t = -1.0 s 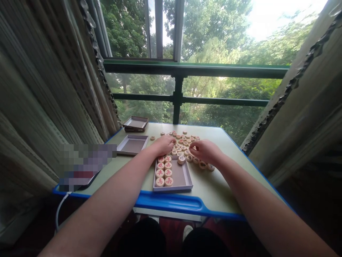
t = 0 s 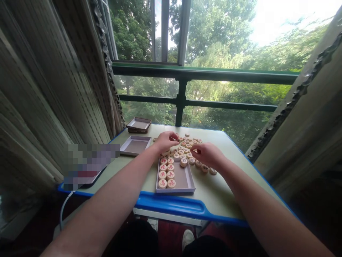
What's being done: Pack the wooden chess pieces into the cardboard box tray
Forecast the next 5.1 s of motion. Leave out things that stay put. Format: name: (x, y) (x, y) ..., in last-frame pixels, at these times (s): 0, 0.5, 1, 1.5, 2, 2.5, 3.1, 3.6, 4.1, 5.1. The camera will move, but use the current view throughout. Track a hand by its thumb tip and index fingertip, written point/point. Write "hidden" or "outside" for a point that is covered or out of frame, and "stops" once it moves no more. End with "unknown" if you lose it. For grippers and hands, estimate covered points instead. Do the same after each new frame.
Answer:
round wooden chess piece: (177, 139) (188, 143) (188, 144) (186, 162) (183, 174) (184, 173) (185, 170) stops
left hand: (180, 143)/(178, 139) (188, 147)/(186, 142) (187, 148)/(186, 143) (184, 144)/(183, 140) (184, 144)/(184, 142) (183, 145)/(182, 145) (182, 144)/(179, 145) (181, 144)/(179, 145) (180, 143)/(179, 145) (177, 142)/(177, 144)
right hand: (193, 151)/(191, 152) (188, 148)/(189, 142) (187, 150)/(187, 143) (187, 165)/(186, 162) (186, 175)/(184, 171) (186, 173)/(183, 172) (188, 171)/(183, 172) (184, 168)/(177, 163) (179, 167)/(181, 166) (187, 171)/(185, 171)

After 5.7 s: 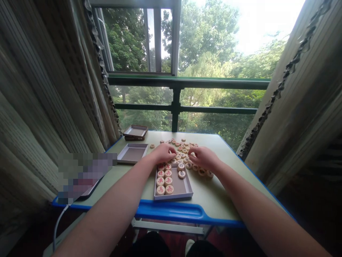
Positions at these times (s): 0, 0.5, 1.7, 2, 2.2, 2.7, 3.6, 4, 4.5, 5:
left hand: (175, 155)/(176, 155) (174, 153)/(175, 153) (173, 153)/(174, 151) (174, 153)/(174, 151) (173, 151)/(173, 152) (174, 149)/(175, 150) (170, 143)/(173, 142) (159, 139)/(166, 134) (164, 145)/(171, 142) (169, 152)/(174, 152)
right hand: (191, 155)/(189, 156) (190, 157)/(186, 158) (195, 149)/(192, 149) (200, 149)/(197, 148) (202, 150)/(198, 149) (201, 149)/(198, 148) (194, 151)/(194, 151) (186, 155)/(183, 152) (187, 155)/(184, 152) (186, 161)/(180, 163)

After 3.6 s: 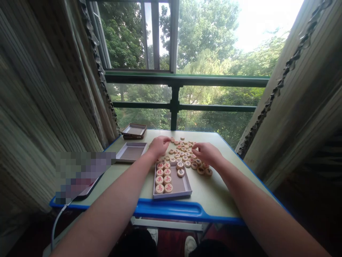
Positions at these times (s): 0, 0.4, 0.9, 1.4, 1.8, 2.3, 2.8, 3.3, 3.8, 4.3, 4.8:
left hand: (169, 142)/(172, 141) (158, 138)/(165, 133) (163, 144)/(170, 141) (168, 151)/(173, 151) (169, 151)/(174, 151) (171, 151)/(174, 152) (170, 152)/(175, 153) (177, 159)/(181, 159) (179, 159)/(180, 156) stops
right hand: (194, 149)/(193, 150) (185, 153)/(182, 151) (186, 153)/(183, 150) (185, 160)/(179, 162) (182, 162)/(177, 163) (181, 166)/(177, 163) (183, 167)/(189, 167) (185, 177)/(191, 176) (185, 166)/(191, 170) (187, 152)/(193, 158) (188, 152)/(193, 158)

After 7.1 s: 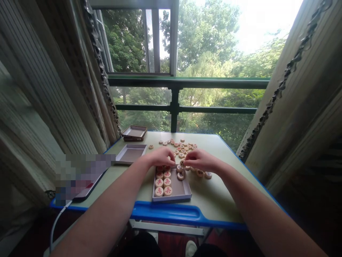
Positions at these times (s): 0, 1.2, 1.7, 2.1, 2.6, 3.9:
round wooden chess piece: (182, 163) (180, 173) stops
left hand: (175, 164)/(175, 165) (175, 164)/(175, 164) (174, 164)/(175, 164) (175, 163)/(175, 164) (176, 161)/(176, 162) (165, 150)/(170, 146)
right hand: (184, 163)/(187, 165) (183, 175)/(180, 175) (182, 175)/(181, 174) (185, 171)/(184, 171) (183, 164)/(187, 168) (196, 146)/(199, 151)

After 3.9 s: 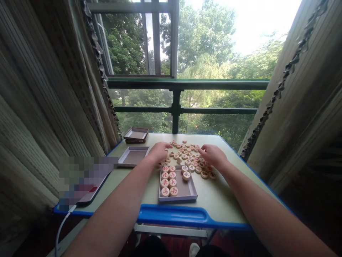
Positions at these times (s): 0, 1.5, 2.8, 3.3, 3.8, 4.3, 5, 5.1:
round wooden chess piece: hidden (170, 149) (184, 178) (182, 184) (184, 183) (186, 182) stops
left hand: (167, 151)/(173, 148) (172, 152)/(174, 148) (183, 150)/(181, 151) (176, 141)/(174, 143) (177, 142)/(175, 144) stops
right hand: (199, 147)/(201, 152) (193, 152)/(192, 154) (188, 183)/(184, 178) (186, 188)/(180, 183) (188, 186)/(180, 183) (188, 186)/(183, 184) stops

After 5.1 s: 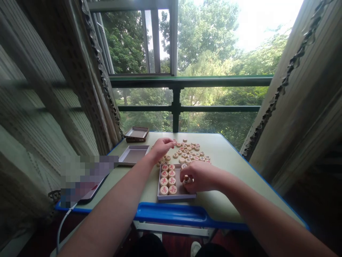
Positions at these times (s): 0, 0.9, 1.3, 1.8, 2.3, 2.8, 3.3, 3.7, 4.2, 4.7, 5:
round wooden chess piece: hidden hidden hidden hidden hidden hidden (176, 147) (182, 147) (185, 152) (186, 161) (185, 174)
left hand: (178, 142)/(176, 145) (179, 144)/(177, 147) (179, 146)/(177, 149) (177, 150)/(177, 152) (166, 153)/(165, 151) (173, 157)/(171, 157) (179, 147)/(177, 147) (183, 150)/(181, 147) (185, 157)/(184, 154) (179, 146)/(178, 142) (176, 151)/(175, 147)
right hand: (189, 186)/(183, 184) (187, 174)/(186, 174) (189, 182)/(184, 184) (189, 165)/(188, 170) (193, 154)/(195, 159) (193, 154)/(194, 158) (192, 155)/(193, 159) (187, 157)/(185, 152) (188, 154)/(188, 154) (187, 165)/(185, 160) (188, 176)/(183, 173)

